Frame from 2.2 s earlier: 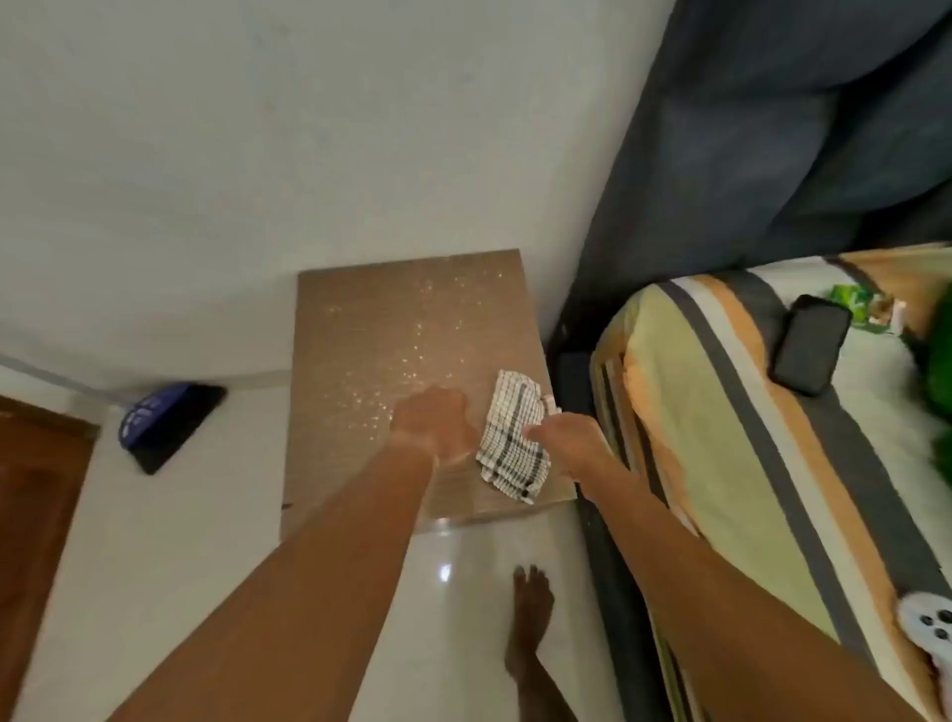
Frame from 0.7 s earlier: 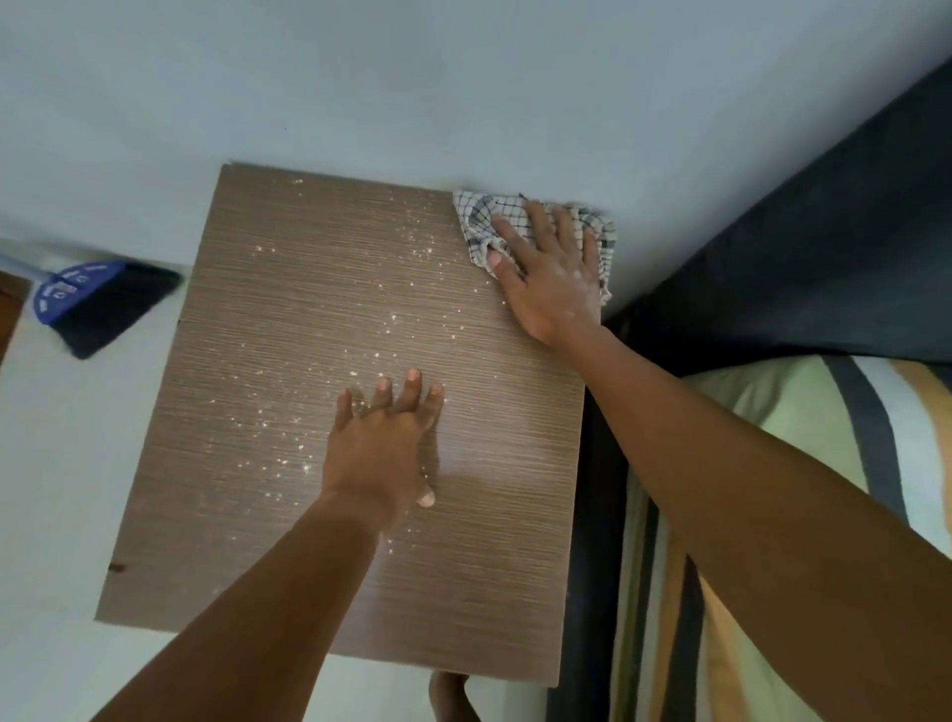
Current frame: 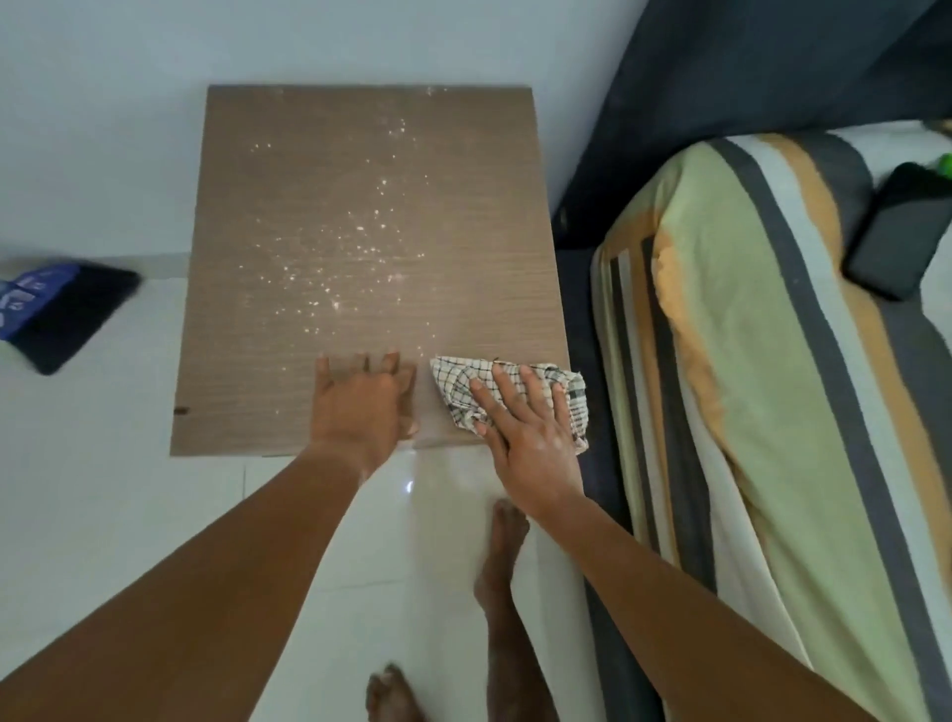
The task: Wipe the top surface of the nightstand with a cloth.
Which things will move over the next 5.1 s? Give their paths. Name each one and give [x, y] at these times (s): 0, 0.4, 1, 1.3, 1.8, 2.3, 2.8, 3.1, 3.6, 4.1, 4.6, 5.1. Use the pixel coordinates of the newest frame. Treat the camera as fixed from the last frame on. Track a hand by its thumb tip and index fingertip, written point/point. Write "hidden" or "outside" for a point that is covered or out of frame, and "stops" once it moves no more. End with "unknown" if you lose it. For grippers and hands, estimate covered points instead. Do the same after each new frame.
black and white checked cloth: [509, 393] [453, 447] [488, 180] [459, 81] [422, 102] [428, 288] [374, 494] [391, 493] [391, 211] [361, 95] [325, 123] [332, 367]
left hand: [418, 415]/[414, 354] [413, 413]/[406, 360] [350, 291]/[364, 259] [342, 285]/[354, 257] [346, 290]/[361, 255] [347, 297]/[357, 271] [320, 432]/[331, 379] [314, 429]/[331, 378] [284, 266]/[296, 252] [297, 252]/[294, 214] [300, 257]/[292, 211] [238, 347]/[247, 317]
right hand: [486, 421]/[476, 380] [481, 476]/[463, 448] [495, 145]/[497, 176] [477, 86]/[477, 97] [395, 109]/[394, 80] [389, 315]/[389, 274] [403, 512]/[383, 481] [420, 480]/[395, 470] [404, 171]/[391, 191] [351, 107]/[350, 81] [315, 142]/[304, 118] [320, 395]/[302, 361]

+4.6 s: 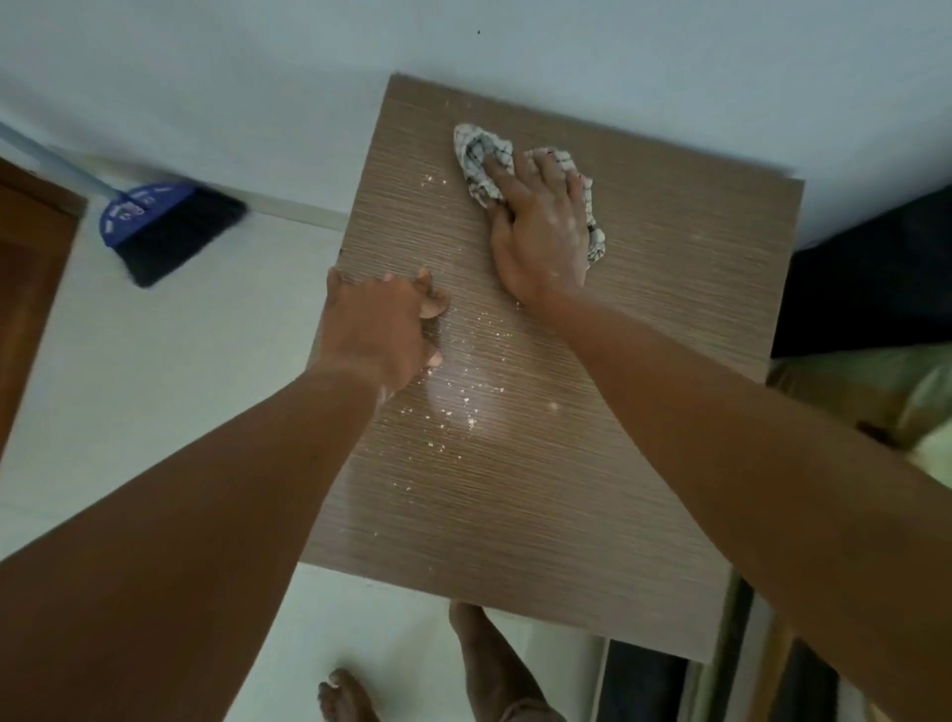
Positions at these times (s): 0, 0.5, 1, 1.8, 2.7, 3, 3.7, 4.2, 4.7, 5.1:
black and white checked cloth: [521, 179] [449, 511] [360, 656] [500, 135] [419, 237] [383, 366] [337, 572] [328, 526] [367, 538] [381, 406]
left hand: [445, 352]/[448, 284] [354, 467]/[370, 422] [340, 534]/[357, 477] [378, 347]/[367, 274] [348, 379]/[339, 303] [281, 453]/[290, 410] [258, 548]/[271, 515] [258, 551]/[268, 521] [261, 548]/[267, 500] [272, 529]/[273, 482]
right hand: [501, 204]/[495, 161] [428, 541]/[417, 488] [406, 679]/[368, 657] [504, 102]/[506, 68] [363, 249]/[375, 195] [338, 388]/[341, 331] [340, 592]/[299, 564] [282, 537]/[287, 484] [400, 588]/[367, 544] [350, 427]/[379, 372]

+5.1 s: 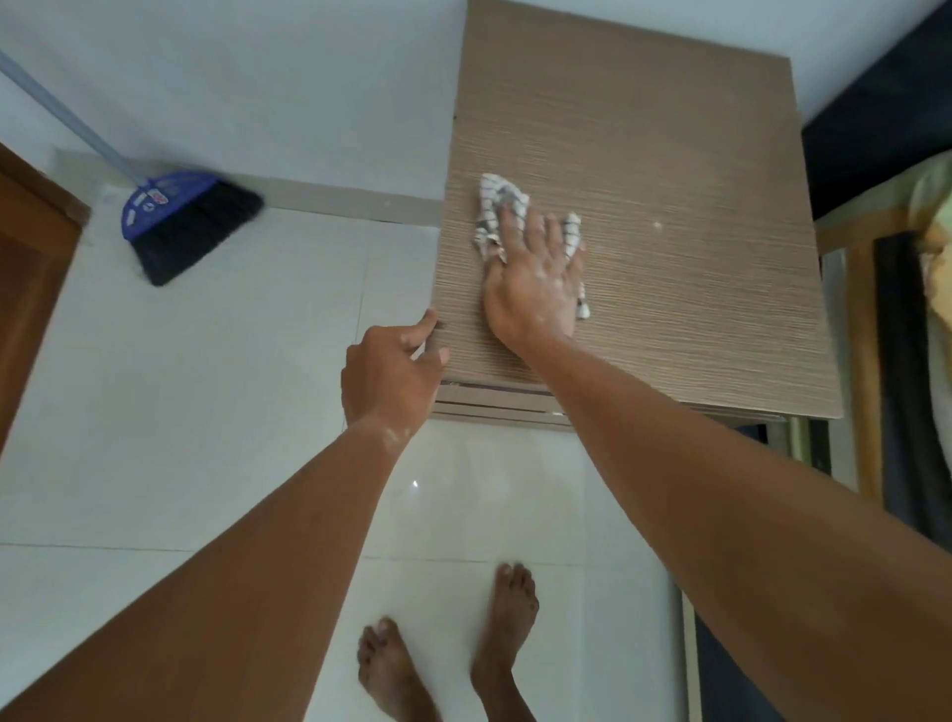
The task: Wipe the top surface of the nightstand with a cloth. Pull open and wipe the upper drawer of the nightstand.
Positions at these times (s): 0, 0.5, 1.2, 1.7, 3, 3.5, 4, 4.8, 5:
black and white checked cloth: [521, 226] [594, 208] [458, 310] [489, 365] [797, 452] [642, 444] [784, 451] [762, 479] [723, 472]
brown wood-grain drawer: [535, 402] [535, 402] [535, 402] [535, 402] [597, 479] [597, 512] [590, 503] [578, 483] [581, 482]
left hand: [441, 341]/[429, 307] [485, 331]/[446, 316] [437, 368]/[429, 344] [432, 377]/[425, 355] [617, 454]/[611, 413] [596, 478]/[595, 460] [611, 478]/[602, 456] [610, 471]/[602, 453] [600, 471]/[601, 455]
right hand: [495, 248]/[515, 198] [585, 234]/[583, 192] [432, 337]/[419, 288] [495, 386]/[466, 349] [775, 461]/[822, 448] [618, 454]/[625, 440] [763, 467]/[786, 442] [724, 465]/[779, 466] [662, 456]/[715, 439]

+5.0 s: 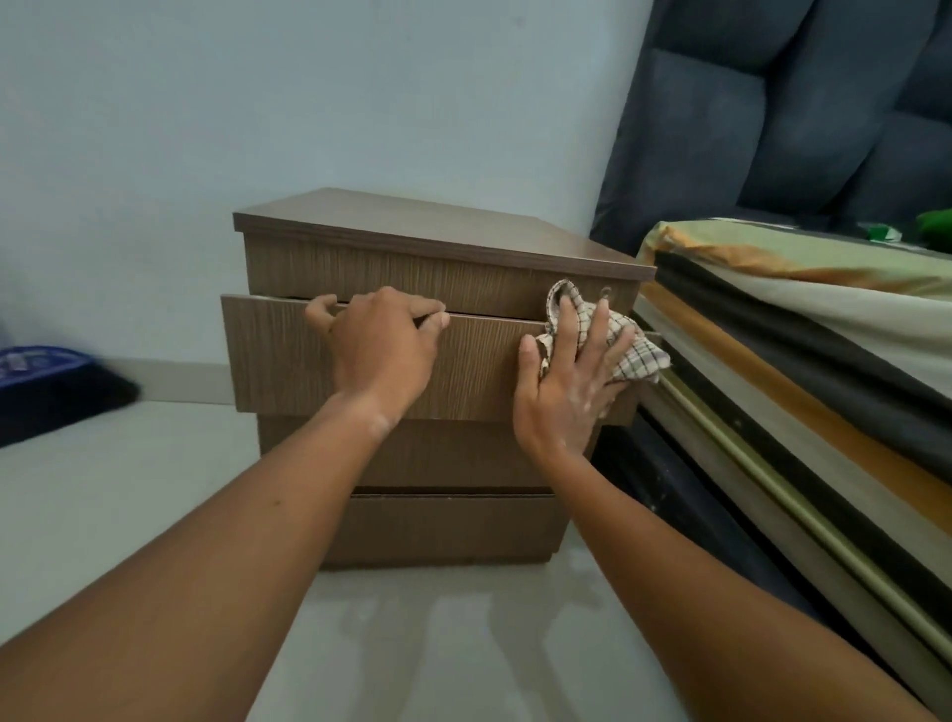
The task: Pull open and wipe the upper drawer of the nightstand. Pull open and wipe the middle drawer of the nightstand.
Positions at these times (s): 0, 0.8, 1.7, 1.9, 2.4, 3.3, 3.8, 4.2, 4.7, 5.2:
black and white checked cloth: [598, 339] [343, 291] [389, 341] [387, 312] [620, 322] [433, 371] [460, 424] [590, 430] [625, 437] [503, 420]
brown wood-grain drawer: [439, 365] [443, 358] [455, 357] [461, 359] [447, 354] stops
left hand: [442, 298]/[445, 301] [205, 283]/[260, 302] [275, 283]/[263, 293] [278, 286]/[250, 286] [416, 346]/[373, 286] [378, 425]/[378, 398] [380, 415]/[377, 430] [438, 417]/[434, 426] [432, 416]/[434, 412] [389, 415]/[382, 416]
right hand: [529, 341]/[567, 303] [296, 308]/[280, 275] [370, 393]/[356, 347] [357, 356]/[353, 308] [592, 321]/[597, 324] [458, 415]/[430, 372] [462, 450]/[455, 420] [590, 461]/[598, 430] [600, 453]/[597, 449] [464, 411]/[471, 425]

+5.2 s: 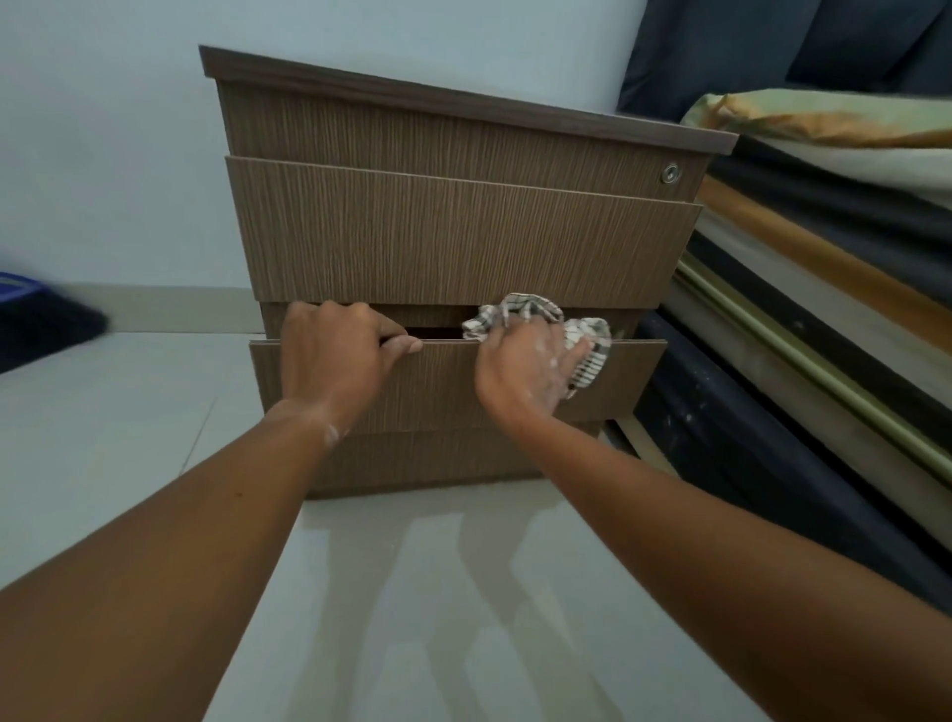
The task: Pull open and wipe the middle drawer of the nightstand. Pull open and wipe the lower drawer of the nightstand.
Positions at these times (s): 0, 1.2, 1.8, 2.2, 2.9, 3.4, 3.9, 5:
black and white checked cloth: [544, 330] [478, 392] [625, 416] [648, 360] [468, 350] [333, 369] [406, 407] [461, 401]
brown wood-grain drawer: [454, 386] [459, 384] [473, 384] [458, 388] [486, 394] [477, 393] [481, 392] [460, 368]
left hand: [422, 328]/[411, 330] [471, 325]/[459, 327] [479, 341]/[464, 325] [442, 353]/[460, 329] [277, 336]/[259, 332] [250, 336]/[260, 351] [286, 333]/[253, 340] [419, 476]/[417, 431]
right hand: [501, 321]/[505, 338] [430, 408]/[461, 382] [626, 405]/[604, 405] [624, 353]/[654, 339] [422, 343]/[433, 342] [321, 398]/[265, 371] [419, 442]/[387, 434] [479, 426]/[475, 401]

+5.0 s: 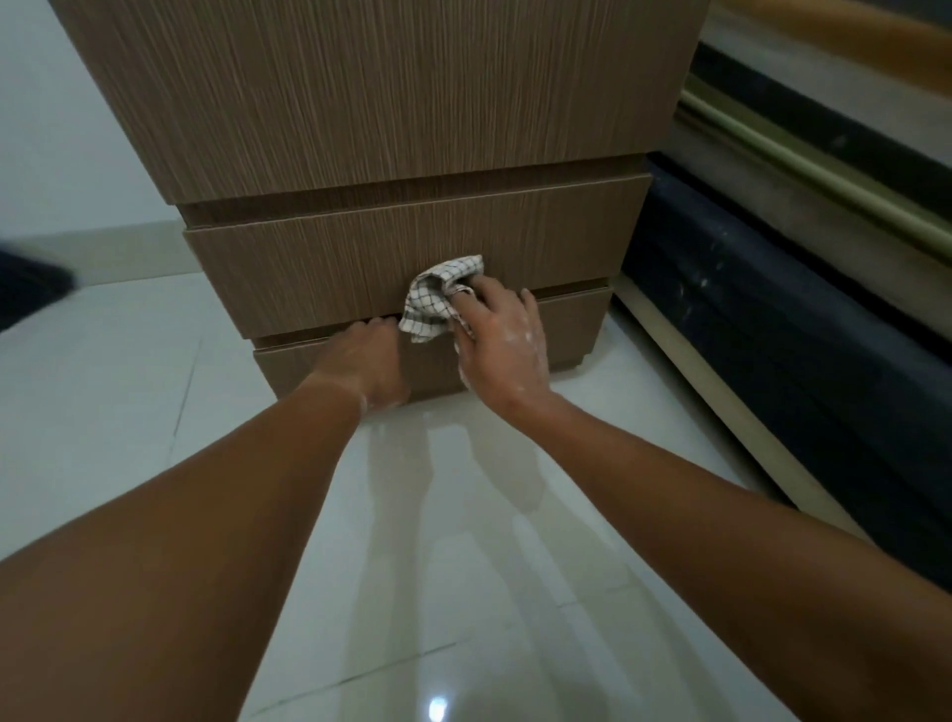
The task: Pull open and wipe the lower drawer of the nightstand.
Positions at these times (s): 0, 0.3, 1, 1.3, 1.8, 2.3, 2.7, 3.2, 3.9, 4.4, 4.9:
black and white checked cloth: [440, 298] [429, 352] [614, 363] [499, 390] [604, 369] [503, 350] [383, 375] [328, 413] [339, 436] [551, 398] [543, 412]
brown wood-grain drawer: [434, 357] [452, 380] [464, 395] [453, 397] [453, 391] [444, 394] [453, 393] [445, 394] [425, 400] [444, 389] [450, 380]
left hand: [407, 385]/[399, 338] [400, 368]/[402, 349] [411, 368]/[415, 362] [410, 367]/[414, 358] [409, 362]/[409, 353] [395, 357]/[412, 348] [281, 377]/[294, 385] [248, 382]/[254, 396] [284, 375]/[261, 402] [347, 365]/[310, 370] [380, 327]/[377, 328]
right hand: [464, 323]/[456, 296] [460, 369]/[444, 335] [636, 362]/[640, 350] [508, 384]/[508, 395] [632, 350]/[627, 372] [469, 353]/[484, 324] [348, 402]/[349, 368] [343, 430]/[299, 421] [345, 460]/[322, 450] [562, 418]/[542, 409] [577, 373]/[555, 377]

